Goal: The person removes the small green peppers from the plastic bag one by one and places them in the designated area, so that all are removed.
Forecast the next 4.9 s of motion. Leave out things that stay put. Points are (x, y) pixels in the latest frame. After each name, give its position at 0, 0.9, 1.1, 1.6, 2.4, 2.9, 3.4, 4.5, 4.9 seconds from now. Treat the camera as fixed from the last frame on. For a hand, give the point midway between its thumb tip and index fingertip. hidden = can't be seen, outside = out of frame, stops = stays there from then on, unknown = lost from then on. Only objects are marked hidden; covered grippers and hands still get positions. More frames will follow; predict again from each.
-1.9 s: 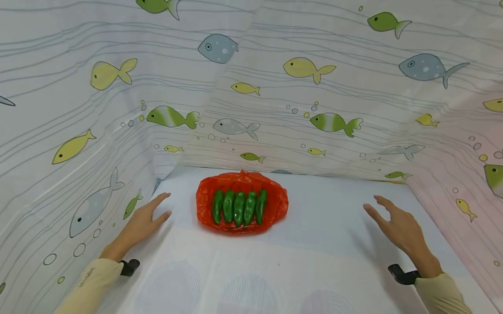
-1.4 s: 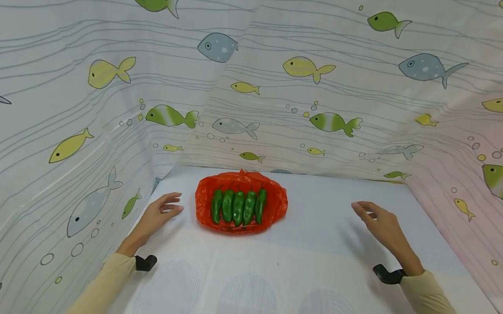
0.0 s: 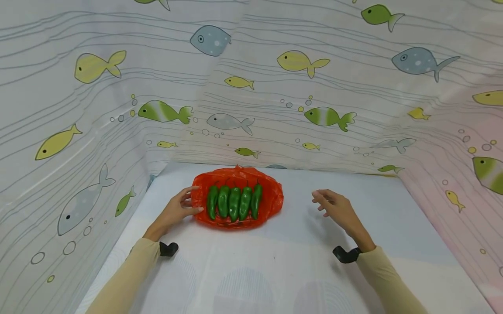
right hand: (310, 195) (275, 195) (270, 196) (260, 194) (252, 191) (249, 189) stops

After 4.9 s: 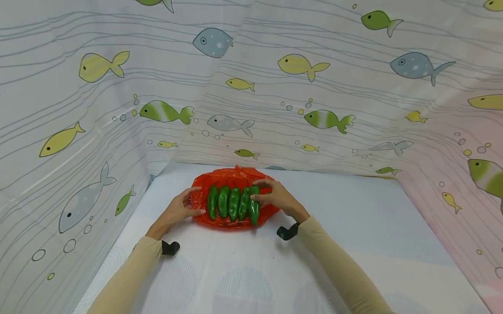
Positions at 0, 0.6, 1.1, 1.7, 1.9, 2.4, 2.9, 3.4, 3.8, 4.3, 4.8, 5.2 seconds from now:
small green pepper: (255, 206) (261, 204) (271, 203) (282, 204) (286, 205) (296, 207) (304, 207) (311, 207) (311, 208) (308, 207) stops
right hand: (248, 192) (254, 190) (265, 190) (276, 190) (281, 191) (291, 192) (299, 193) (306, 193) (307, 195) (303, 194) stops

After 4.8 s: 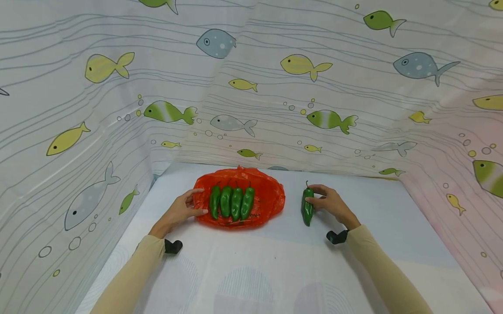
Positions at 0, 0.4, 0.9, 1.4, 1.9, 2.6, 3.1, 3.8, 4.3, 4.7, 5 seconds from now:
right hand: (304, 194) (304, 195) (308, 191) (304, 187) (295, 189) (282, 190) (269, 191) (255, 194) (246, 197) stops

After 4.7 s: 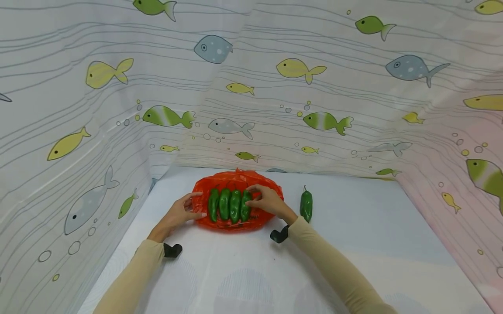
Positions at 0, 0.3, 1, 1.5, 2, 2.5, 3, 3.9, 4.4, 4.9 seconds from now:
small green pepper: (246, 206) (246, 206) (245, 206) (244, 206) (244, 207) (247, 208) (253, 210) (270, 205) (278, 204) (285, 205)
right hand: (242, 198) (242, 197) (241, 195) (238, 196) (237, 197) (238, 196) (244, 198) (263, 192) (271, 191) (277, 192)

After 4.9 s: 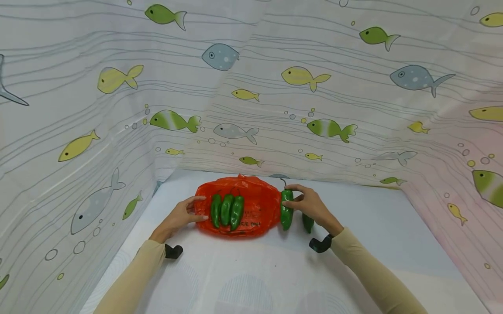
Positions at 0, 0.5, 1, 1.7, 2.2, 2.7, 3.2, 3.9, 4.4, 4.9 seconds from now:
small green pepper: (287, 210) (294, 209) (303, 210) (313, 213) (321, 214) (325, 215) stops
right hand: (280, 197) (288, 197) (297, 197) (308, 199) (315, 200) (320, 201) (324, 203) (321, 204) (320, 204) (324, 199)

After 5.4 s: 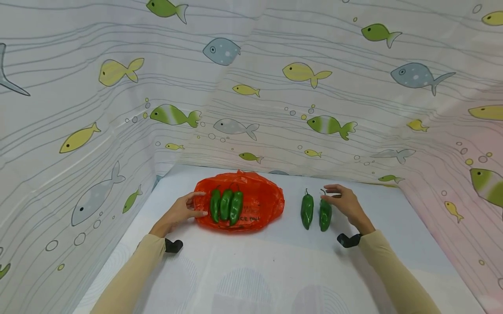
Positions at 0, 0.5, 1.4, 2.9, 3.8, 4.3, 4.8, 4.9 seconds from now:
right hand: (320, 192) (312, 192) (287, 190) (248, 197) (239, 196) (235, 197) stops

